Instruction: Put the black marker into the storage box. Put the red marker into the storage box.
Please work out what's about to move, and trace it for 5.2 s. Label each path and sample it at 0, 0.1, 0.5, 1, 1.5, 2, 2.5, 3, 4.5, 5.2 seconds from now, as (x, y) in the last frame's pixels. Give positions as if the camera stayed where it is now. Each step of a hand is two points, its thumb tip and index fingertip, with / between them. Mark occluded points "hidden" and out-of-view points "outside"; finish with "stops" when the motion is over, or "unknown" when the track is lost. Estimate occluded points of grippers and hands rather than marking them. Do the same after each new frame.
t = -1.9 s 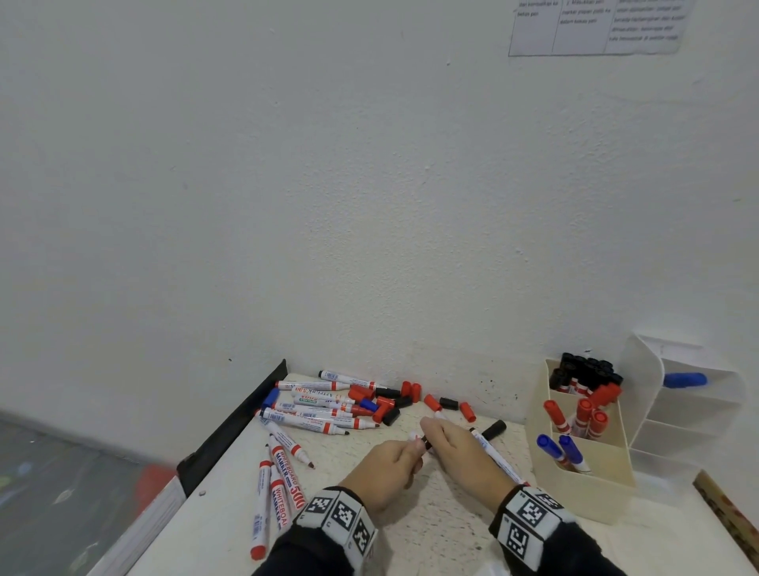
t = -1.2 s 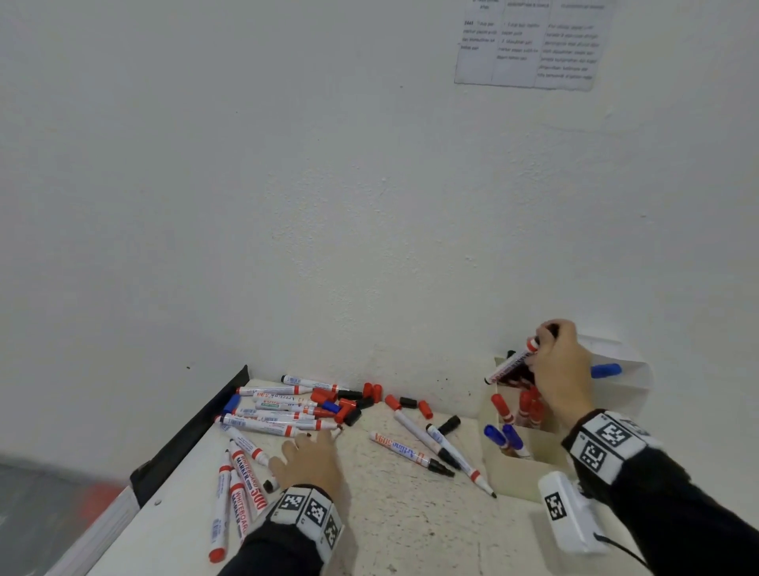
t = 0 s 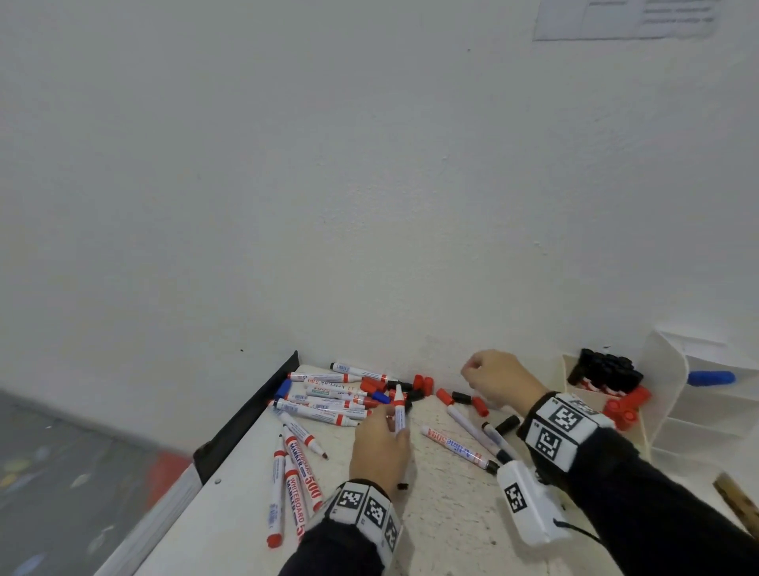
black whiteboard marker: (400, 414) (398, 414) (400, 416) (402, 417) (411, 418) (418, 422) (426, 420) (424, 413) hidden hidden
black marker cap: (461, 398) (461, 398) (458, 403) (452, 378) (438, 397) (438, 407) (445, 397) (453, 386) hidden hidden
left hand: (405, 422)/(396, 400) (404, 422)/(395, 399) (403, 424)/(394, 400) (405, 423)/(397, 402) (413, 423)/(410, 401) (414, 428)/(418, 408) (420, 404)/(426, 437) (345, 429)/(341, 420) (320, 448)/(292, 423) (353, 440)/(332, 418)
right hand: (466, 366)/(461, 368) (460, 392)/(457, 387) (445, 402)/(455, 400) (454, 373)/(448, 375) (446, 384)/(430, 389) (446, 391)/(429, 396) (419, 379)/(428, 409) (453, 363)/(454, 391) (557, 330)/(561, 327) (484, 416)/(477, 413)

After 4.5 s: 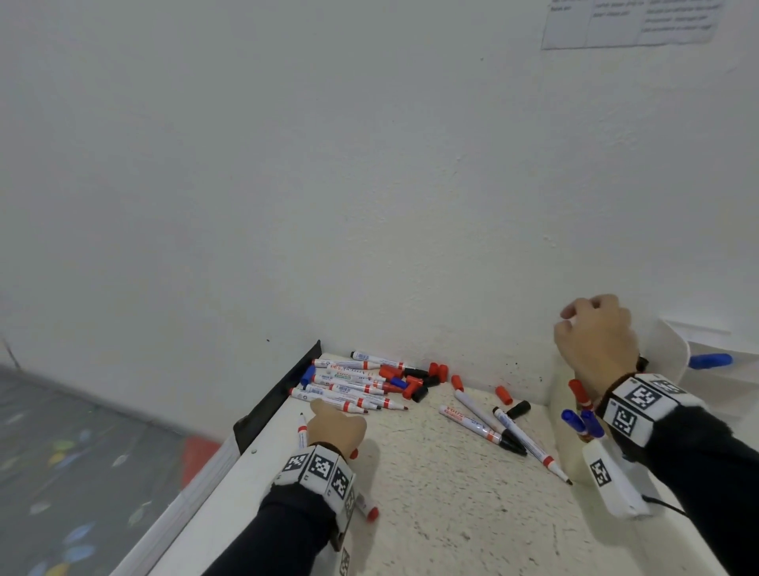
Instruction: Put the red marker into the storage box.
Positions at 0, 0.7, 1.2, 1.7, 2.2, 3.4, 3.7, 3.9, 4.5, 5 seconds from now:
red whiteboard marker: hidden hidden (413, 399) (423, 404) (428, 402) (462, 389) (558, 371) (639, 363) hidden hidden
red whiteboard marker: (329, 443) (329, 443) (329, 443) (329, 443) (329, 443) (329, 443) (386, 498) (397, 469) (406, 432) (419, 397)
red marker cap: (504, 395) (498, 389) (494, 371) (451, 385) (440, 394) (507, 377) (597, 340) (679, 335) hidden hidden
left hand: (346, 424)/(319, 402) (375, 418)/(355, 399) (412, 403)/(413, 390) (412, 408)/(419, 395) (419, 400)/(426, 402) (366, 456)/(353, 465) (386, 454)/(371, 463) (406, 444)/(390, 451) (410, 416)/(405, 412) (412, 401)/(410, 396)
right hand: (565, 317)/(569, 315) (497, 401)/(490, 398) (483, 359)/(482, 358) (455, 382)/(446, 369) (440, 380)/(437, 396) (497, 363)/(490, 379) (586, 334)/(577, 335) (672, 334)/(665, 333) (580, 335)/(582, 339) (453, 371)/(449, 374)

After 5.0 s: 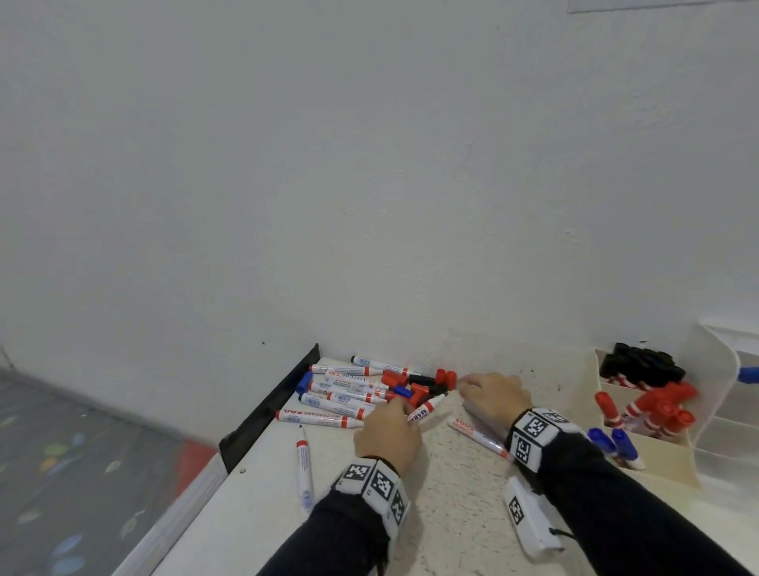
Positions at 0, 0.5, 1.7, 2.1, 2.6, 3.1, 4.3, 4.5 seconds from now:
red whiteboard marker: (425, 410) (422, 411) (448, 413) (440, 410) (648, 370) (638, 407) hidden hidden
red whiteboard marker: (305, 473) (305, 473) (305, 473) (305, 473) (355, 452) (403, 432) (404, 392) (399, 393)
red marker cap: (467, 384) (467, 376) hidden (471, 371) (702, 334) hidden hidden hidden
left hand: (416, 414)/(414, 408) (414, 418)/(410, 410) (447, 403)/(443, 441) (369, 418)/(349, 395) (338, 459)/(306, 433) (399, 448)/(398, 429) (397, 399)/(400, 395) (393, 400)/(395, 393)
right hand: (462, 380)/(457, 382) (463, 373)/(467, 374) (445, 375)/(445, 400) (455, 362)/(458, 381) (698, 329)/(699, 332) (640, 367)/(639, 373) (410, 395)/(424, 386) (417, 391)/(422, 379)

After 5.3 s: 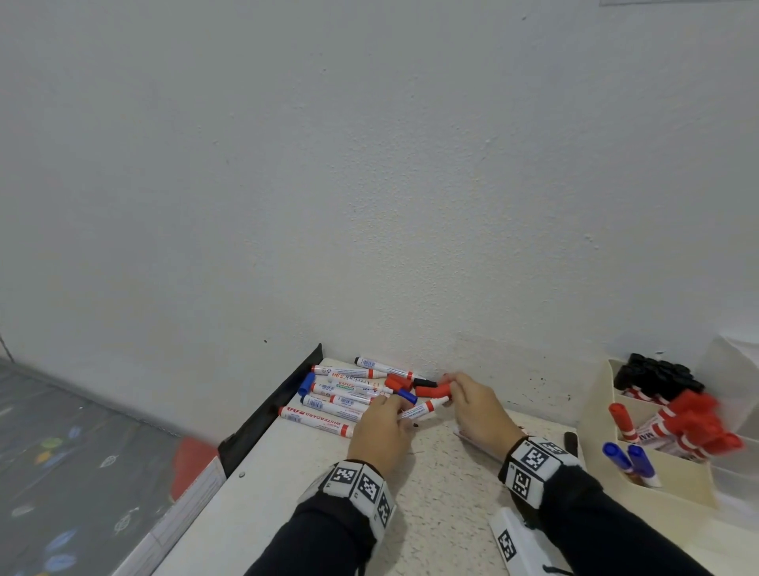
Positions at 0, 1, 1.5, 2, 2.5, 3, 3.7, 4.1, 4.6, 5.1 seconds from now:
red whiteboard marker: (421, 409) (428, 416) (415, 423) (421, 420) (631, 404) (704, 389) hidden hidden hidden hidden
red whiteboard marker: (315, 422) (315, 422) (315, 422) (331, 422) (348, 443) (416, 406) (404, 379) (410, 386) (418, 389) (425, 389)
red marker cap: (444, 390) (444, 406) (423, 406) (451, 396) (639, 344) (716, 343) hidden hidden hidden hidden
red marker cap: hidden (459, 385) (459, 385) (459, 385) (459, 385) (459, 385) (459, 385) (455, 382) (471, 363) (440, 385)
left hand: (412, 412)/(414, 405) (431, 412)/(421, 425) (414, 406)/(413, 436) (343, 427)/(339, 410) (367, 427)/(374, 416) (408, 414)/(406, 408) (400, 386)/(398, 379) (408, 389)/(409, 390) (415, 397)/(419, 388) (415, 393)/(426, 384)
right hand: (452, 378)/(436, 381) (442, 379)/(448, 417) (423, 389)/(421, 417) (453, 376)/(445, 400) (627, 339)/(618, 342) (705, 338)/(696, 333) (528, 321)/(524, 334) (455, 386)/(440, 376) (464, 365)/(463, 351) (439, 379)/(438, 379)

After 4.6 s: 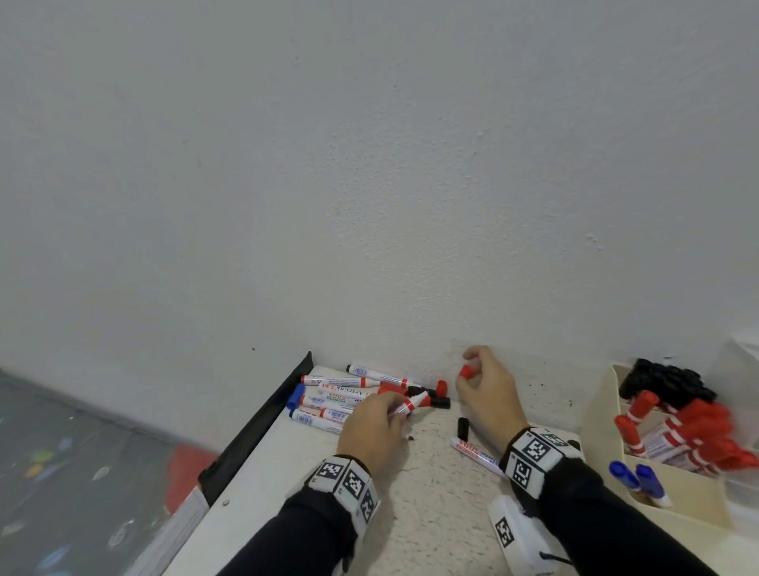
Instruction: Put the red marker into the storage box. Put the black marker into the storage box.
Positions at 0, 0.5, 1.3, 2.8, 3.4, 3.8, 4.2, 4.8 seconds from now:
red whiteboard marker: (410, 405) (418, 406) (428, 413) (663, 432) hidden hidden hidden hidden
black whiteboard marker: hidden hidden hidden (418, 419) (379, 398) (407, 417) (415, 421) (414, 418)
red marker cap: (467, 372) (434, 397) (434, 408) hidden hidden hidden hidden hidden
black marker cap: (463, 429) (463, 429) (463, 429) (463, 429) (463, 429) (465, 408) (442, 411) (422, 407)
left hand: (408, 410)/(412, 400) (408, 407)/(420, 395) (431, 409)/(424, 444) (412, 425)/(412, 421) (380, 399)/(379, 403) (408, 416)/(408, 414) (415, 421)/(421, 414) (417, 430)/(406, 407)
right hand: (459, 374)/(458, 360) (432, 392)/(431, 392) (427, 387)/(430, 414) (647, 390)/(647, 397) (467, 393)/(454, 393) (463, 412)/(456, 393) (446, 416)/(438, 403) (412, 389)/(420, 418)

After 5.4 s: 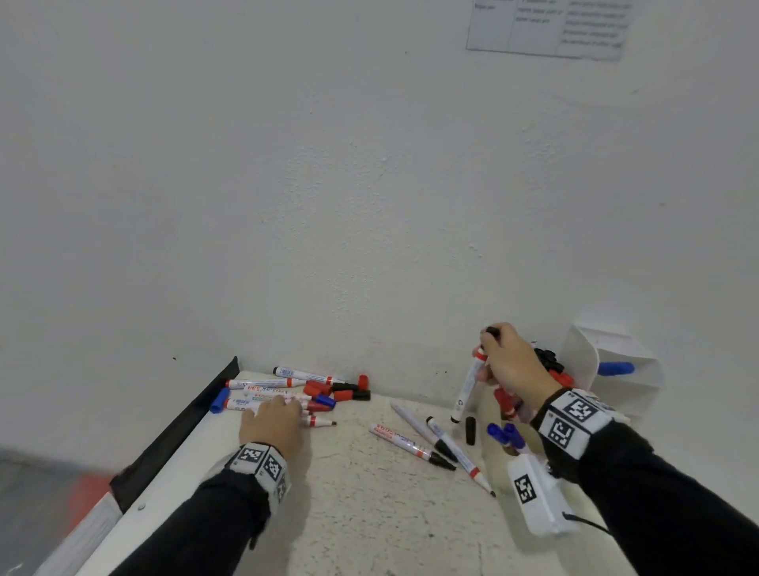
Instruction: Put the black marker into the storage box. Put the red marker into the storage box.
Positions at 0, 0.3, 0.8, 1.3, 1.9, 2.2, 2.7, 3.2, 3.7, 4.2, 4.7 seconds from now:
black whiteboard marker: (471, 379) (546, 345) (522, 356) hidden hidden hidden hidden hidden hidden hidden hidden
red whiteboard marker: (306, 420) (306, 420) (306, 420) (324, 398) (297, 425) (304, 393) (315, 400) (324, 413) (327, 414) (333, 408) (336, 409)
black marker cap: (491, 334) (581, 315) (524, 345) hidden hidden hidden hidden hidden hidden hidden hidden
red marker cap: (342, 395) (342, 395) (342, 395) (342, 395) (342, 395) (342, 395) (352, 384) (365, 418) (370, 387) (357, 396) (351, 401)
left hand: (302, 423)/(302, 400) (302, 420)/(310, 404) (309, 414)/(314, 399) (327, 396)/(324, 397) (307, 402)/(299, 406) (306, 396)/(302, 398) (317, 407)/(317, 407) (324, 417)/(327, 415) (325, 417)/(328, 416) (323, 408)/(331, 404) (329, 407)/(334, 415)
right hand: (485, 330)/(482, 333) (572, 312)/(573, 312) (523, 342)/(521, 336) (469, 316)/(463, 314) (365, 402)/(345, 384) (368, 393)/(359, 378) (353, 388)/(359, 388) (370, 425)/(365, 413) (364, 390)/(358, 380) (364, 397)/(355, 389) (356, 393)/(347, 394)

